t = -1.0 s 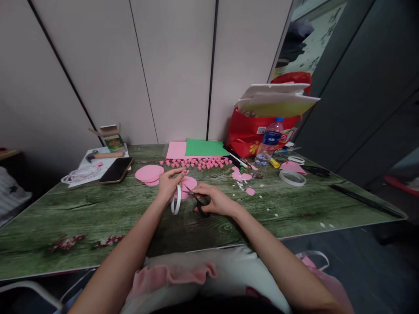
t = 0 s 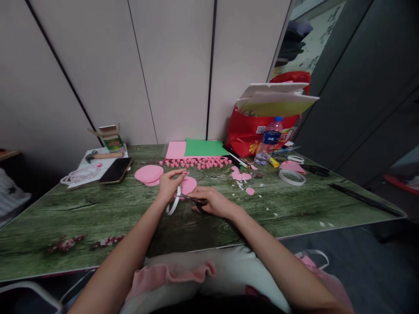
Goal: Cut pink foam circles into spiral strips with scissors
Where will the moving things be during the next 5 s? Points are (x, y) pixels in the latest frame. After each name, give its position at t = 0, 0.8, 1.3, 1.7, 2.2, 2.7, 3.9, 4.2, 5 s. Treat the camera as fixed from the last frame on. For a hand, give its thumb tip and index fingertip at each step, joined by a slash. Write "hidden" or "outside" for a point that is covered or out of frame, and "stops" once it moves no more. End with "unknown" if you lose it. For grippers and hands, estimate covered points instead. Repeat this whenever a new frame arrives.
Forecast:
small black-handled scissors: (196, 201) (197, 203) (197, 203) (199, 194) (217, 186) (221, 192) stops
small rolled pink rose: (185, 174) (189, 176) (190, 177) (191, 180) (183, 178) (184, 178) (192, 180) (197, 183) (198, 184)
left hand: (187, 175)/(186, 170) (192, 176)/(192, 172) (193, 179)/(194, 176) (194, 180)/(195, 178) (186, 178)/(187, 175) (186, 180)/(188, 176) (196, 181)/(194, 178) (199, 185)/(199, 182) (199, 184)/(199, 181)
right hand: (194, 208)/(184, 199) (194, 210)/(192, 209) (196, 207)/(198, 211) (199, 196)/(193, 193) (223, 194)/(215, 186) (213, 181)/(209, 183) (204, 177)/(205, 182) (201, 184)/(198, 184) (199, 185)/(199, 186)

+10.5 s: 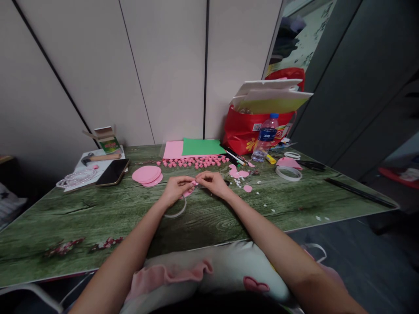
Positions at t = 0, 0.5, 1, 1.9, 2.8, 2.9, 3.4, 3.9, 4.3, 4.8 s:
right hand: (197, 180)/(197, 183) (197, 179)/(195, 184) (198, 177)/(197, 181) (200, 173)/(201, 178) (197, 181)/(196, 180) (196, 181)/(196, 180) (195, 181)/(192, 180) (192, 188)/(189, 179) (192, 188)/(193, 183) (194, 186)/(194, 184)

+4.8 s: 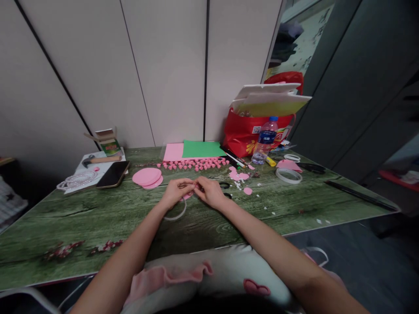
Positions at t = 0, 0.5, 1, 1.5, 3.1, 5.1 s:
small rolled pink rose: (194, 184) (194, 184) (192, 185) (192, 185) (208, 158) hidden
right hand: (194, 188)/(194, 186) (194, 189)/(192, 185) (193, 190)/(191, 184) (192, 189)/(193, 186) (208, 160)/(208, 158) (191, 172)/(188, 171)

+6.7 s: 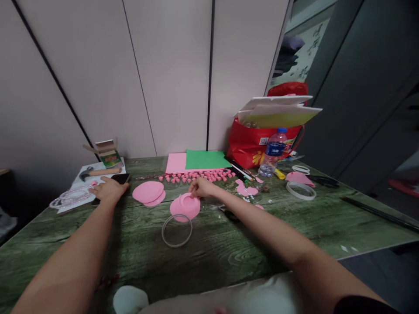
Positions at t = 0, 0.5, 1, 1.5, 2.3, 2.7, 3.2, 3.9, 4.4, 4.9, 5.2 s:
spiral-cut pink circle: (188, 203) (187, 186) (194, 177) (196, 174) (193, 201) (197, 209) (195, 217) stops
right hand: (193, 197)/(189, 195) (192, 181)/(192, 179) (199, 172)/(199, 165) (201, 169)/(202, 159) (201, 195)/(202, 186) (204, 193)/(201, 188) (198, 202)/(198, 200) (199, 205)/(197, 195) (201, 200)/(198, 195) (200, 203)/(198, 196) (199, 204)/(197, 196)

